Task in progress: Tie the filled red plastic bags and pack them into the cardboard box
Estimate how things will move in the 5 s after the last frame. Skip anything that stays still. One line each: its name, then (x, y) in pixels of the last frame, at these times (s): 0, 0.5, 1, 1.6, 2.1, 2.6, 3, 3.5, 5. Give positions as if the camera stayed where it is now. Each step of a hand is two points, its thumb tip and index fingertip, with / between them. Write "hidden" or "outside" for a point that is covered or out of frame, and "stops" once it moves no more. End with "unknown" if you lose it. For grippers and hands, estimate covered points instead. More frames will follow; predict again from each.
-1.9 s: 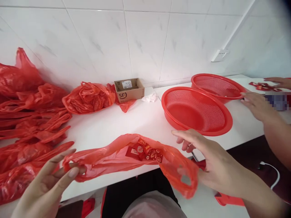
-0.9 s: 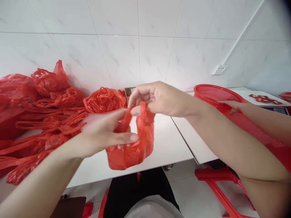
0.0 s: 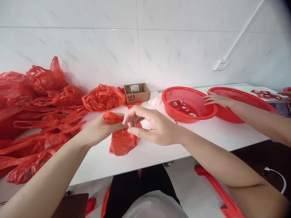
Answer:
red plastic bag with packets: (124, 139) (137, 145) (136, 133) (136, 131) (135, 132) (136, 131) (133, 133) (133, 136) hidden
left hand: (129, 122)/(131, 126) (126, 124)/(133, 120) (120, 135)/(125, 136) (121, 131)/(126, 130) (126, 130)/(124, 129) (124, 128)/(123, 127) (112, 134)/(116, 136) (133, 128)/(132, 128) unknown
right hand: (131, 126)/(127, 123) (132, 122)/(127, 124) (149, 115)/(149, 120) (143, 117)/(145, 121) (143, 120)/(145, 122) (145, 119)/(147, 121) (147, 118)/(147, 120) (150, 116)/(150, 114) (130, 125)/(131, 123)

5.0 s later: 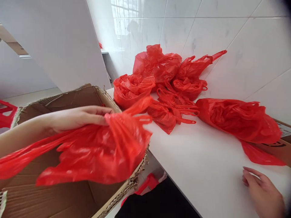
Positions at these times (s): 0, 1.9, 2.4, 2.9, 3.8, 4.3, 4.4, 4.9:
red plastic bag with packets: (105, 151) hidden hidden (129, 145) (129, 145) (129, 145) hidden hidden
filled red plastic bag: (164, 117) (164, 117) (164, 117) (164, 117) (165, 126) (156, 112) (117, 120) (128, 159)
right hand: (245, 173)/(243, 169) (172, 168)/(170, 152) (144, 168)/(141, 153) (140, 171)/(139, 151) (140, 171)/(140, 149) (142, 169)/(141, 150) (143, 167)/(141, 150) (145, 164)/(142, 150)

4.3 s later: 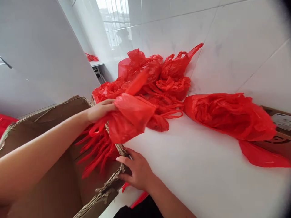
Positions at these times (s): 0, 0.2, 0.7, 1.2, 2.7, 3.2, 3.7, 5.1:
filled red plastic bag: (129, 118) (88, 131) (114, 169) hidden hidden hidden hidden hidden
filled red plastic bag: (157, 122) (157, 122) (157, 122) (157, 122) (119, 177) hidden hidden (114, 174)
left hand: (121, 108)/(128, 111) (86, 118)/(100, 124) (118, 156)/(120, 157) unknown
right hand: (116, 181)/(117, 159) (119, 179)/(117, 159) (122, 175)/(118, 160) (121, 176)/(117, 160) (123, 173)/(117, 160) (120, 176)/(116, 160) (115, 182)/(117, 160) (123, 174)/(119, 160)

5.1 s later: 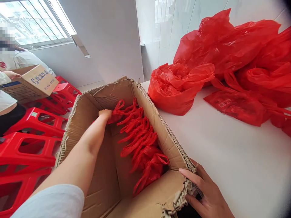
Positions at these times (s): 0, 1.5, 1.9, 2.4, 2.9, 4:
filled red plastic bag: (239, 106) (232, 109) (204, 96) (143, 120) (117, 130) (117, 130)
filled red plastic bag: hidden hidden (243, 111) (243, 111) (243, 111) (208, 137)
right hand: (183, 190)/(179, 170) (179, 202)/(179, 171) (184, 195)/(180, 170) (184, 188)/(180, 169) (183, 190)/(179, 170) (184, 199)/(182, 172)

